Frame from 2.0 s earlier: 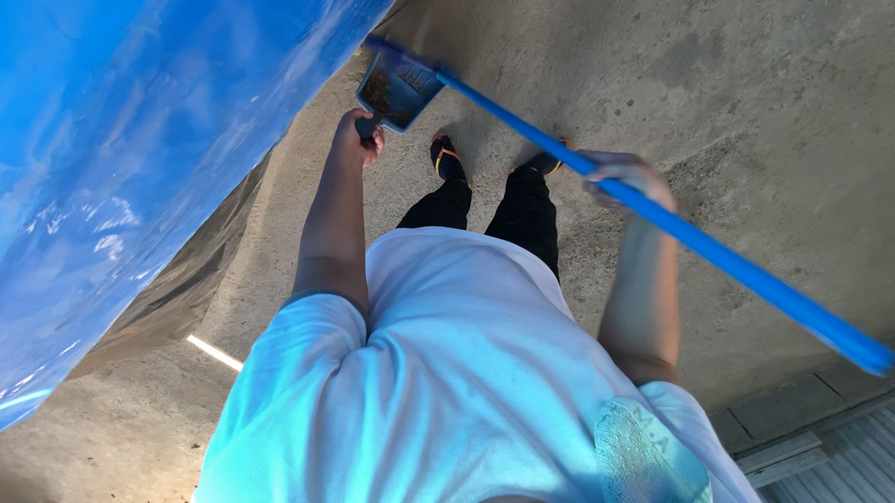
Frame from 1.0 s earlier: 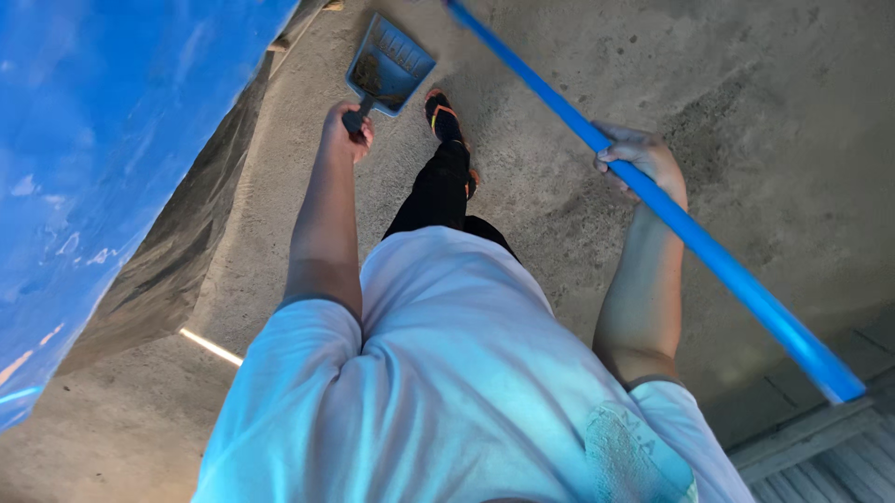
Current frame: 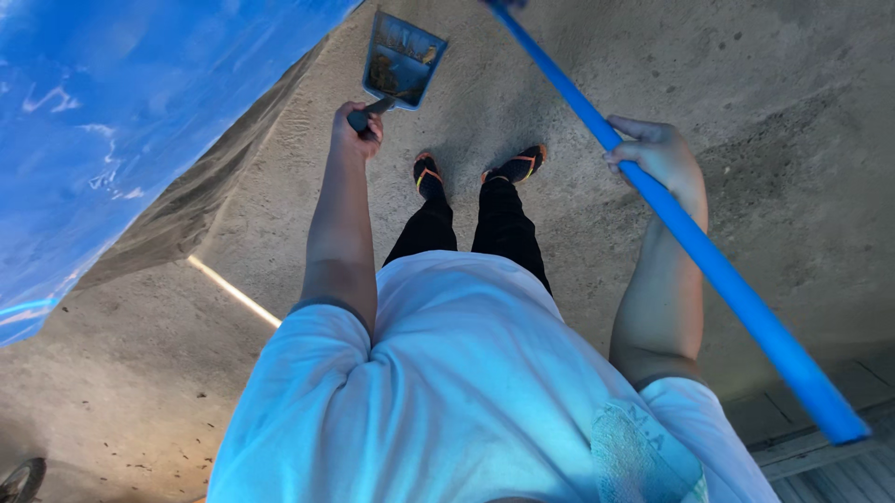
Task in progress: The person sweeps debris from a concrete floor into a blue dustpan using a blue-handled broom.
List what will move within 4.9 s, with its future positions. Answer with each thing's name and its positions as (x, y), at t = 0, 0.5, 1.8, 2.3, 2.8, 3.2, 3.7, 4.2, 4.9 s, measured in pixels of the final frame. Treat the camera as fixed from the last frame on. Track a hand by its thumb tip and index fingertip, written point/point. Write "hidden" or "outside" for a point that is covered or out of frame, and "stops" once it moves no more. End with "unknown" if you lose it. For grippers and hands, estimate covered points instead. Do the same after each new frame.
blue dustpan: (403, 61) (365, 77) (399, 103) (447, 115) (480, 99) (578, 82) (606, 88) (612, 121) (567, 147)
blue-handled broom: (598, 127) (486, 154) (567, 176) (587, 242) (744, 170) (704, 194) (795, 208) (737, 259) (665, 266)
left hand: (360, 99)/(371, 110) (322, 116)/(332, 128) (358, 139)/(365, 151) (413, 130)/(416, 142) (453, 113)/(451, 127) (531, 109)/(528, 122) (552, 125)/(547, 137) (577, 142)/(572, 150) (537, 162)/(532, 172)
right hand: (611, 156)/(610, 117) (484, 165)/(488, 135) (556, 193)/(579, 157) (597, 266)/(586, 234) (731, 180)/(744, 151) (699, 203)/(699, 173) (789, 231)/(800, 203) (744, 285)/(736, 259) (667, 280)/(663, 261)

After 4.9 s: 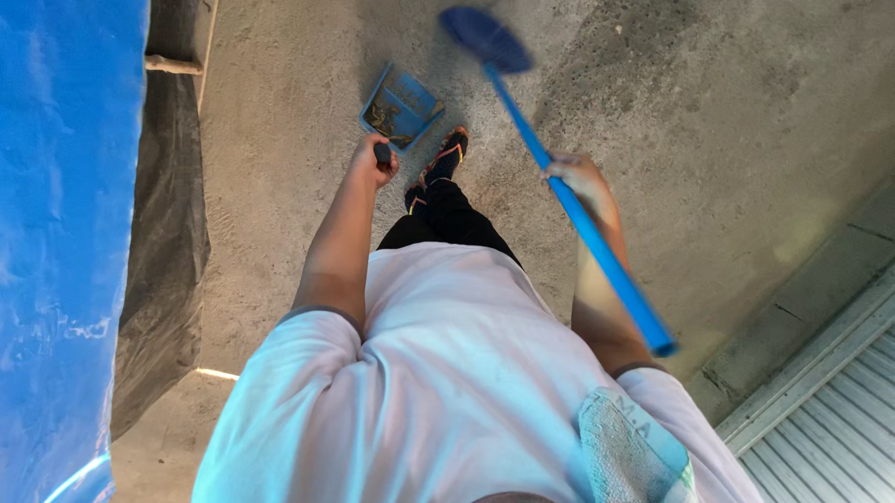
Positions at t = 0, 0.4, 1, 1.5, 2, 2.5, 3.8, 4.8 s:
blue dustpan: (400, 108) (392, 118) (366, 160) (427, 148) (473, 140) (619, 72) outside outside
blue-handled broom: (543, 159) (571, 171) (520, 222) (558, 195) (649, 245) (794, 210) outside outside
left hand: (382, 137)/(385, 149) (372, 149)/(376, 160) (354, 177)/(356, 187) (396, 167)/(399, 178) (443, 144)/(443, 157) (565, 87)/(564, 100) outside outside/(841, 4)
right hand: (548, 171)/(543, 156) (583, 197)/(576, 167) (540, 237)/(520, 214) (552, 205)/(556, 177) (670, 263)/(646, 236) (789, 224)/(789, 200) outside outside

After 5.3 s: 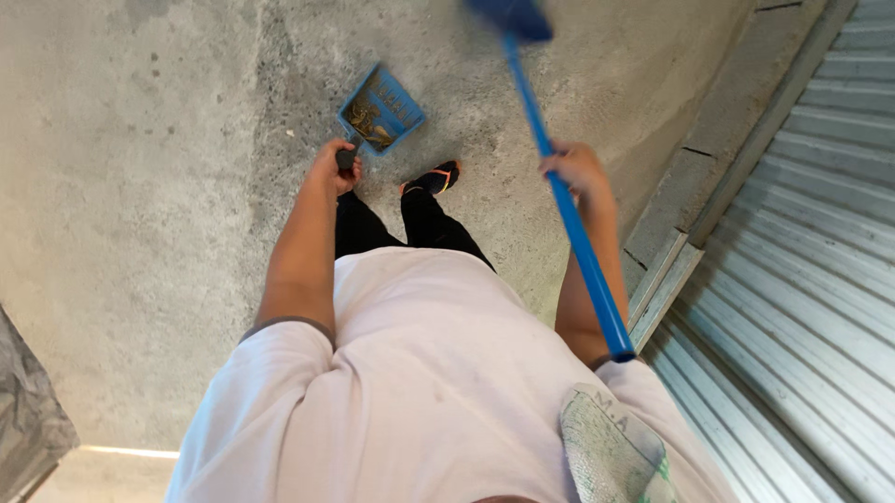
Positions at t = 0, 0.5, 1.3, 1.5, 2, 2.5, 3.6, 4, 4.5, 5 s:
blue dustpan: (380, 109) (373, 117) (352, 150) (368, 153) (403, 166) (431, 185) (466, 219) (459, 223) (392, 254) (389, 269)
blue-handled broom: (547, 154) (564, 166) (536, 230) (553, 218) (518, 297) (608, 289) (608, 284) (611, 318) (506, 306) (543, 342)
left hand: (350, 143)/(354, 155) (350, 136)/(353, 147) (339, 174)/(342, 184) (348, 178)/(352, 190) (394, 189)/(393, 200) (413, 211)/(413, 220) (447, 243)/(445, 249) (437, 243)/(438, 252) (380, 277)/(385, 285) (381, 286)/(382, 296)
right hand: (545, 164)/(553, 139) (576, 195)/(568, 165) (550, 255)/(542, 224) (547, 234)/(552, 206) (526, 318)/(522, 291) (601, 302)/(615, 278) (606, 301)/(606, 280) (623, 334)/(612, 305) (513, 320)/(508, 292) (547, 367)/(548, 334)

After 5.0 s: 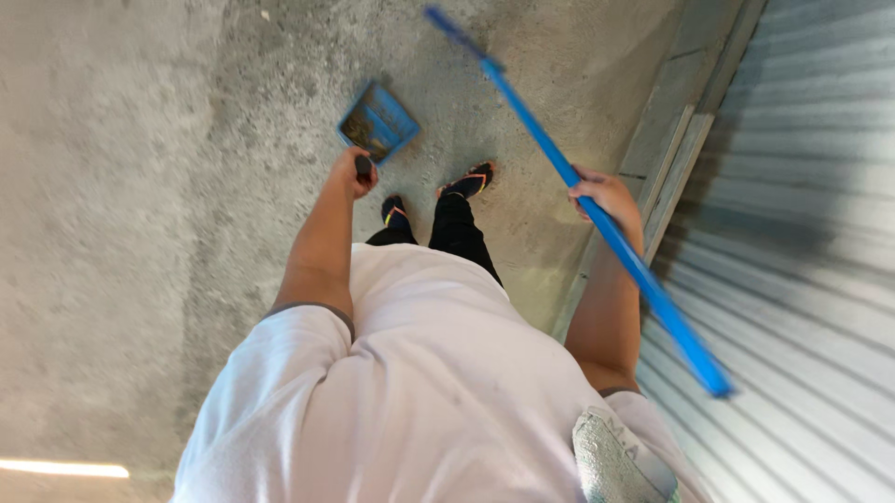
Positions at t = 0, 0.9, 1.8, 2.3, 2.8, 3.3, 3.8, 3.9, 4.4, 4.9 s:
blue dustpan: (378, 123) (435, 150) (512, 201) (509, 209) (482, 209) (428, 224) (406, 229) (398, 232) (400, 230) (459, 265)
blue-handled broom: (565, 170) (580, 243) (644, 292) (605, 293) (606, 317) (521, 319) (520, 289) (501, 292) (535, 331) (557, 340)
left hand: (367, 146)/(368, 160) (412, 169)/(409, 182) (485, 214)/(482, 222) (486, 221)/(482, 230) (457, 230)/(453, 238) (406, 234)/(403, 243) (381, 243)/(381, 252) (372, 243)/(373, 252) (382, 244)/(382, 254) (426, 278)/(424, 288)
right hand: (573, 193)/(568, 169) (585, 264)/(579, 240) (648, 311)/(640, 287) (604, 308)/(597, 299) (611, 339)/(608, 313) (527, 337)/(517, 316) (514, 304)/(518, 274) (503, 310)/(502, 287) (539, 354)/(535, 324) (553, 344)/(550, 335)

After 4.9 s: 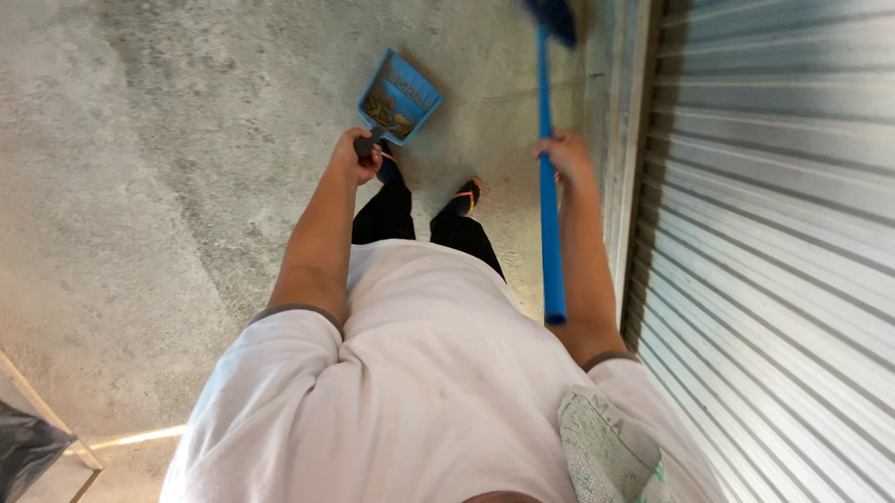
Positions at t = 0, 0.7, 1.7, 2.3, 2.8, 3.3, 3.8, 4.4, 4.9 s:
blue dustpan: (399, 98) (418, 122) (393, 165) (382, 182) (345, 203) (364, 198) (381, 205) (449, 225) (459, 232)
blue-handled broom: (545, 140) (572, 135) (560, 183) (529, 242) (457, 258) (495, 231) (521, 288) (573, 249) (621, 300)
left hand: (367, 128)/(371, 141) (396, 158)/(396, 166) (381, 198)/(384, 207) (369, 209)/(372, 218) (331, 228)/(336, 237) (345, 226)/(349, 236) (368, 227)/(371, 237) (437, 254)/(437, 261) (445, 253)/(443, 261)
right hand: (540, 145)/(537, 139) (570, 153)/(572, 121) (554, 196)/(552, 185) (541, 264)/(532, 235) (467, 275)/(458, 251) (492, 249)/(493, 227) (533, 307)/(522, 279) (572, 259)/(574, 240) (637, 323)/(624, 292)

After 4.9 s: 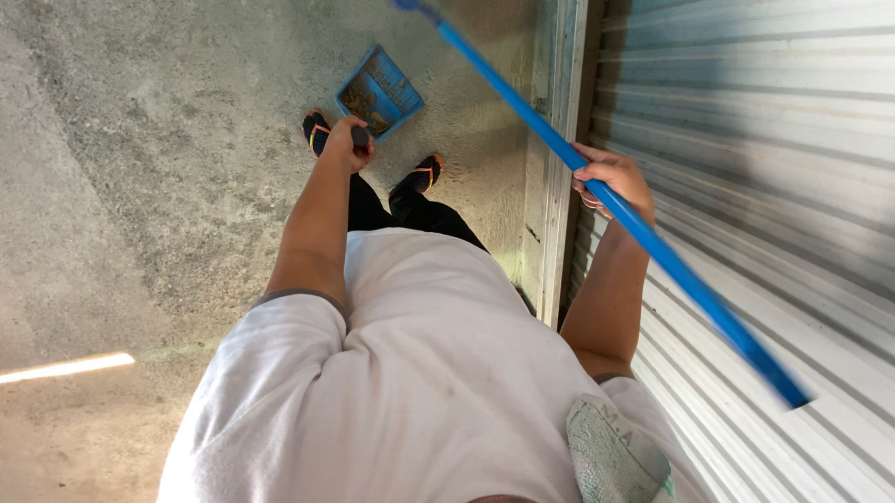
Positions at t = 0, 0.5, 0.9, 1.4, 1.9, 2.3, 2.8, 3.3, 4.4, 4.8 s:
blue dustpan: (379, 94) (374, 105) (359, 112) (302, 142) (277, 151) (258, 162) (306, 160) (389, 200) (422, 223) (424, 235)
blue-handled broom: (562, 149) (512, 172) (525, 171) (430, 208) (421, 167) (394, 223) (448, 180) (500, 268) (549, 323) (525, 320)
left hand: (362, 121)/(360, 132) (353, 131)/(354, 143) (337, 146)/(338, 156) (283, 169)/(288, 179) (257, 183)/(262, 190) (246, 185)/(250, 196) (278, 198)/(284, 209) (376, 223)/(375, 232) (409, 242)/(405, 249) (407, 251)/(405, 260)
right hand: (579, 172)/(568, 145) (521, 188)/(518, 174) (532, 194)/(527, 166) (440, 229)/(434, 204) (414, 185)/(420, 162) (408, 236)/(397, 222) (442, 193)/(450, 158) (503, 285)/(506, 263) (553, 345)/(550, 316) (522, 335)/(523, 316)

